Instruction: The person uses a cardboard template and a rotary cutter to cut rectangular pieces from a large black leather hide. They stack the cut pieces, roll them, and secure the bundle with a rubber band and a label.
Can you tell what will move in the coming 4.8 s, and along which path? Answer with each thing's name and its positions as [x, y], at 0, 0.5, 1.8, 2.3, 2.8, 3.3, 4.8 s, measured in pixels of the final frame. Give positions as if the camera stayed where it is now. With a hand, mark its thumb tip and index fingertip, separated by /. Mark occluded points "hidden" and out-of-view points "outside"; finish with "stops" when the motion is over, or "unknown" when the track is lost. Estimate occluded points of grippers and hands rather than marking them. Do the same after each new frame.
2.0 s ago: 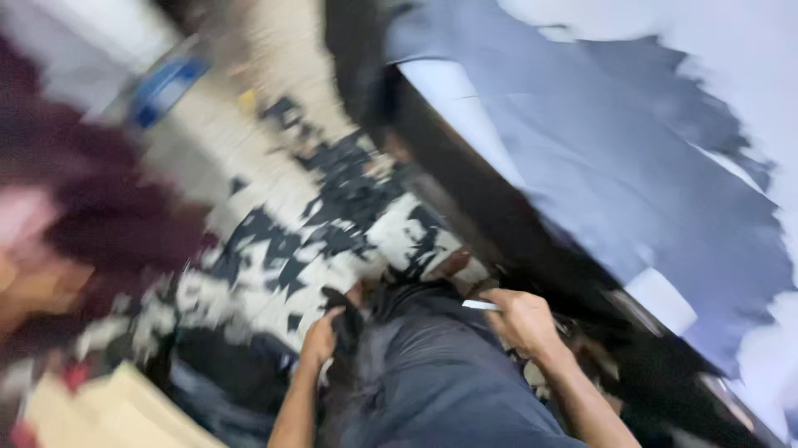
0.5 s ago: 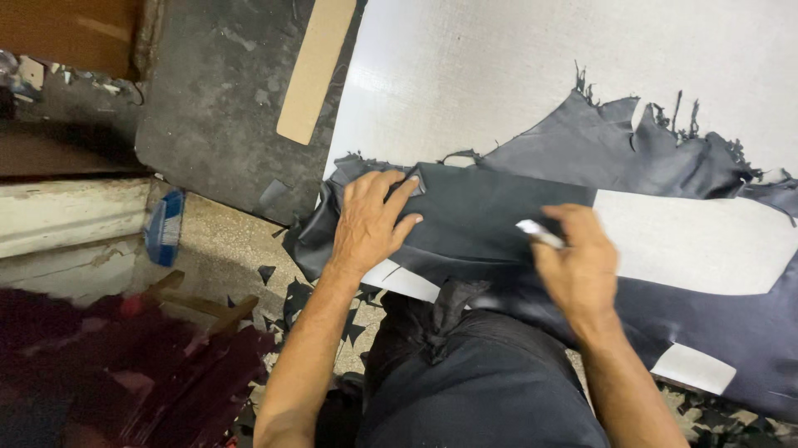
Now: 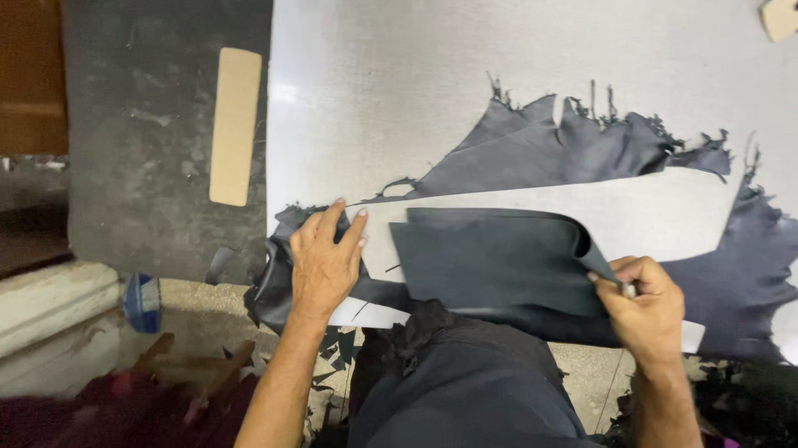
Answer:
silver cutting knife: [627, 290] [675, 268] [722, 221] [664, 135] [683, 218] outside [618, 170]
large black leather hide: [711, 280] [711, 280] [590, 291] [529, 287] [519, 281] [523, 293] [523, 293]
long black leather panel: [499, 259] [586, 246] hidden hidden hidden hidden hidden
pale cardboard template with hole: [782, 17] [782, 17] [782, 17] [782, 17] [782, 17] [782, 17] [494, 184]
left hand: [364, 242]/[364, 213] [501, 248]/[497, 180] [365, 163]/[348, 148] [403, 165]/[390, 174] [403, 189]/[390, 187] [483, 235]/[457, 178] [513, 266]/[491, 206]
right hand: [599, 276]/[610, 283] [701, 251]/[689, 230] [706, 219]/[707, 207] [652, 146]/[666, 153] [663, 216]/[673, 223] outside [598, 182]/[626, 160]

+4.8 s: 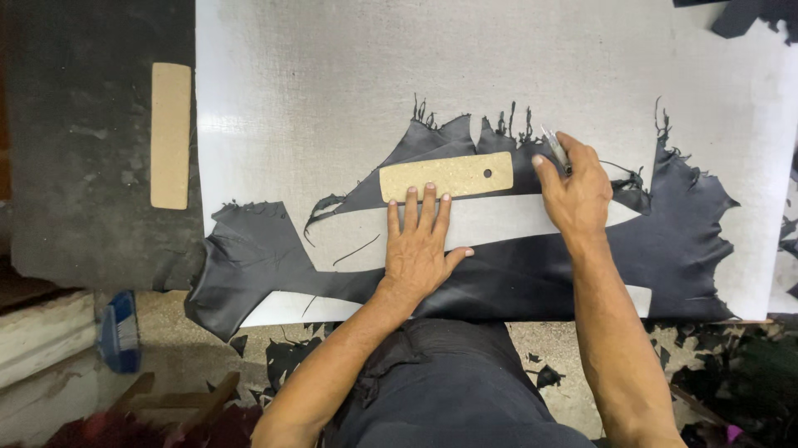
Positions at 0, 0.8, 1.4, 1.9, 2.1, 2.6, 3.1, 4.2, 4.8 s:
silver cutting knife: [555, 147] [542, 168] [533, 183] [522, 238] [514, 233] [404, 219] hidden [546, 230] outside
pale cardboard template with hole: [446, 177] [447, 183] [440, 186] [440, 189] [478, 187] [473, 191] [476, 188] [363, 114] [363, 114]
ragged black leather offcut: hidden hidden hidden hidden hidden hidden hidden [449, 164] [538, 177]
rectangular black leather strip: hidden hidden hidden hidden hidden hidden hidden [533, 217] [770, 243]
left hand: [472, 253]/[443, 196] [463, 258]/[437, 203] [481, 208]/[496, 170] [477, 217]/[494, 178] [462, 178]/[473, 176] [453, 172]/[469, 177] [437, 185]/[477, 175] [381, 159]/[359, 150] [523, 195]/[528, 184]
right hand: [538, 160]/[562, 137] [431, 181]/[415, 160] [535, 195]/[536, 180] [519, 235]/[523, 219] [504, 246]/[510, 230] [398, 218]/[406, 217] [423, 223]/[412, 213] [577, 232]/[578, 229] outside

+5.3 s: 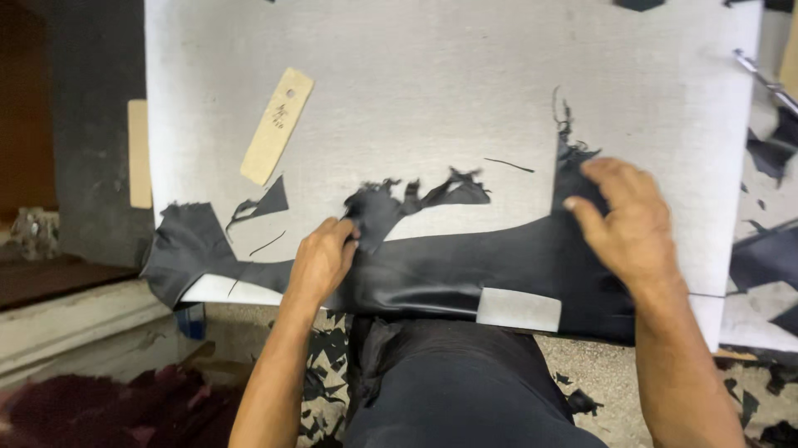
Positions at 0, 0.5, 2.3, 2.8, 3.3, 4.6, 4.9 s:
large black leather hide: [461, 268] [397, 257] [501, 93] hidden hidden hidden hidden
left hand: [350, 247]/[352, 238] [339, 390]/[333, 372] [391, 200]/[406, 181] [499, 96]/[517, 59] [469, 144]/[464, 122] [490, 125]/[491, 98] [511, 264]/[532, 241]
right hand: [571, 203]/[588, 167] [359, 273]/[353, 241] unknown

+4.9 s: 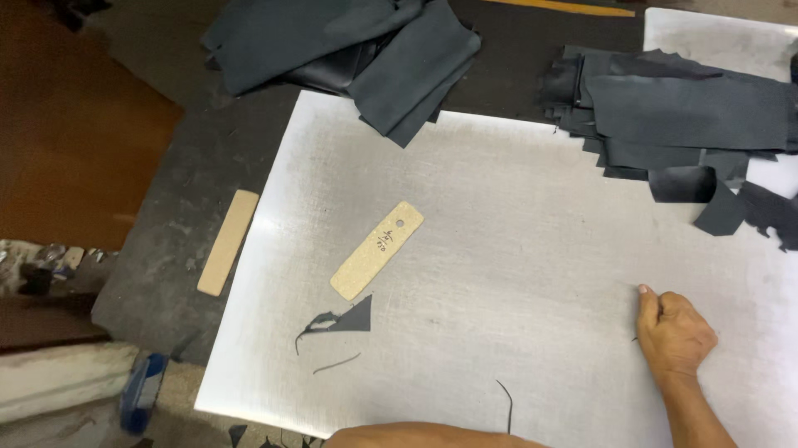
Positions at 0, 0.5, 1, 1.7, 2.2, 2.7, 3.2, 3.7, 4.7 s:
sleeve-shaped black leather panels: [414, 71] [416, 77] [451, 186] [507, 361] [506, 371] [587, 417] [533, 221] [520, 231] [503, 207]
left hand: [586, 440]/[605, 416] [433, 71]/[426, 64] unknown
right hand: [641, 282]/[653, 318] [647, 299]/[655, 325] [652, 296]/[660, 327] [505, 370]/[518, 339] [505, 389]/[518, 355] unknown

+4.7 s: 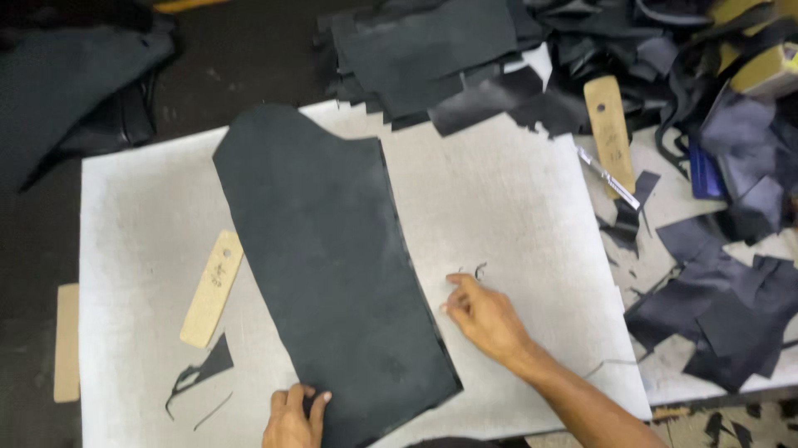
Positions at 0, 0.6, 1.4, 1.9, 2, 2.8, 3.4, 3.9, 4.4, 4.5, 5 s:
rectangular black leather strip: [667, 305] [667, 305] [667, 305] [667, 305] [667, 305] [667, 305] [667, 305] [667, 305] [686, 296] [640, 301] [556, 343]
rectangular black leather strip: [484, 102] [464, 154] [476, 153] [476, 153] [476, 153] [476, 153] [476, 153] [476, 153] [476, 153] [476, 153] [497, 141]
stack of black leather pieces: [424, 52] [424, 52] [435, 32] [445, 27] [447, 57] [367, 302] [357, 328] [372, 328] stops
left hand: [323, 396]/[308, 392] [448, 110]/[443, 53] [432, 91]/[444, 24] [425, 56]/[444, 36] [414, 86]/[440, 61] [348, 384]/[353, 339] [419, 364]/[394, 305] [398, 355]/[370, 308] [460, 230]/[460, 212] [462, 209]/[466, 191] [501, 145]/[487, 137]
right hand: [450, 303]/[453, 277] [482, 161]/[469, 148] [494, 48]/[513, 47] [445, 58]/[446, 37] [449, 92]/[447, 74] [467, 291]/[463, 269] [540, 338]/[549, 321] [670, 358]/[685, 340] [635, 331]/[632, 322] [587, 345]/[577, 332] [576, 350]/[581, 338]

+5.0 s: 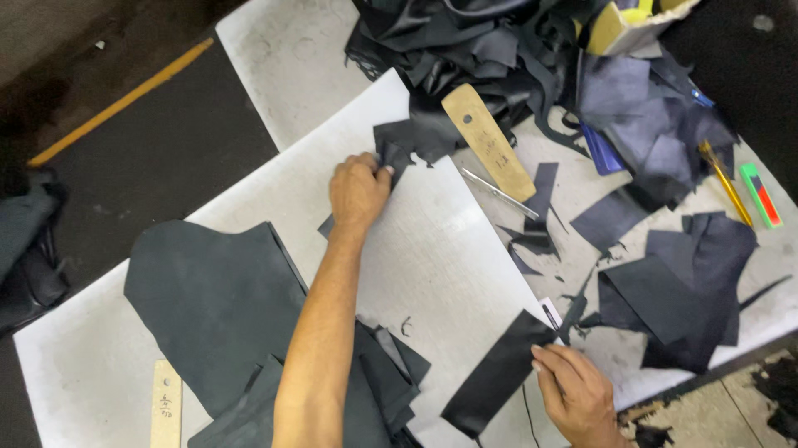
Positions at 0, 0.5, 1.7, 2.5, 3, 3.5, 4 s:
rectangular black leather strip: [497, 373] [497, 371] [499, 355] [506, 366] stops
rectangular black leather strip: [380, 180] [392, 183] [482, 326] stops
stack of black leather pieces: [337, 404] [337, 404] [337, 404] [314, 420] [324, 408] [315, 412] [314, 414]
jagged black leather scrap: [418, 137] [429, 155] [433, 259] stops
left hand: [395, 175]/[379, 172] [411, 162]/[403, 153] [343, 368]/[332, 342] [311, 399]/[301, 369] [332, 410]/[320, 379] [355, 406]/[329, 369] [367, 426]/[330, 378]
right hand: [530, 364]/[530, 352] [528, 355]/[526, 344] [544, 319]/[542, 310] [414, 368]/[399, 350] [431, 367]/[430, 343] [379, 346]/[379, 322] [419, 338]/[406, 320]

